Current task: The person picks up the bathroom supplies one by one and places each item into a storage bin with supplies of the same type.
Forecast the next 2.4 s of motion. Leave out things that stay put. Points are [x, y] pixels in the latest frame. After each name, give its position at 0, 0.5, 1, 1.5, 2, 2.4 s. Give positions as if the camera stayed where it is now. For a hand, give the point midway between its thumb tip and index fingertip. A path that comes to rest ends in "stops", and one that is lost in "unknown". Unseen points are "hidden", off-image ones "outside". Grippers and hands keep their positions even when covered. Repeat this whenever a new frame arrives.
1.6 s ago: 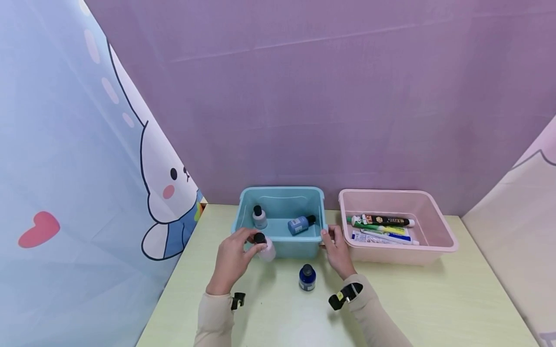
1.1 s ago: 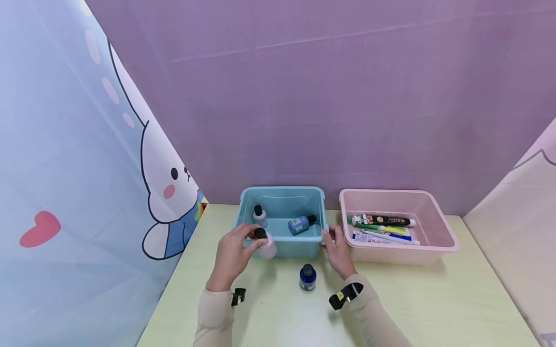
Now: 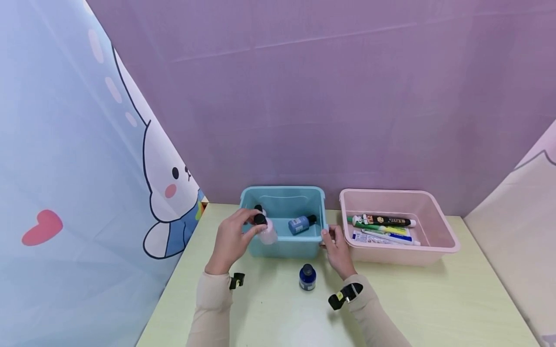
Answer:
pale pink bottle with black cap: [266, 229] [265, 222] [265, 217] [264, 213] [265, 212] [266, 209]
left hand: [261, 221] [263, 214] [264, 209] [264, 205] [267, 205] [268, 201]

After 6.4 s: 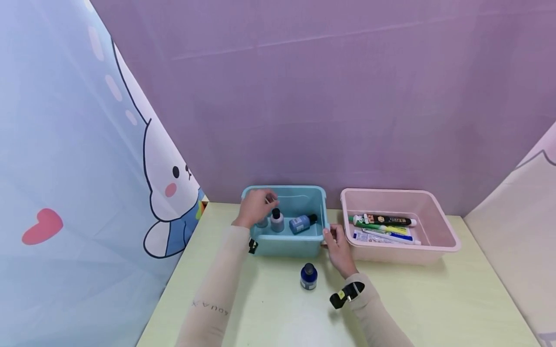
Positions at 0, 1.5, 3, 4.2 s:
left hand: [277, 202] [291, 253] [311, 270] [304, 262]

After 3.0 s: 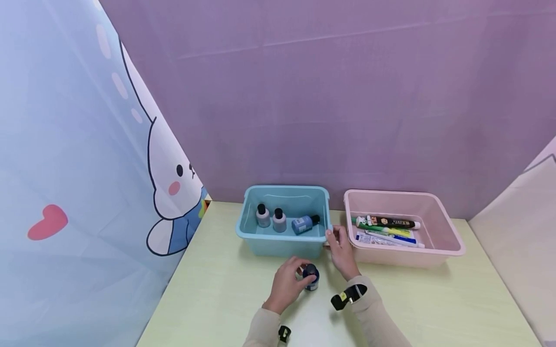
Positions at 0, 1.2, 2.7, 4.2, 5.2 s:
dark blue bottle with black cap: [311, 278] [305, 272] [299, 256] [282, 235] [279, 216]
left hand: [312, 271] [305, 262] [298, 247] [280, 223] [278, 207]

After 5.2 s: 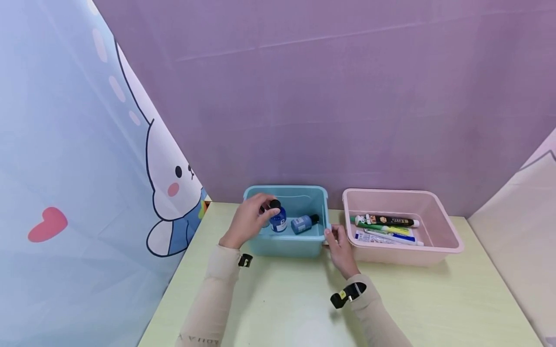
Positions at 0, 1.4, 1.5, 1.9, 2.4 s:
dark blue bottle with black cap: [277, 216] [268, 219] [267, 218] [264, 219] [261, 220]
left hand: [276, 206] [268, 210] [267, 210] [263, 211] [258, 213]

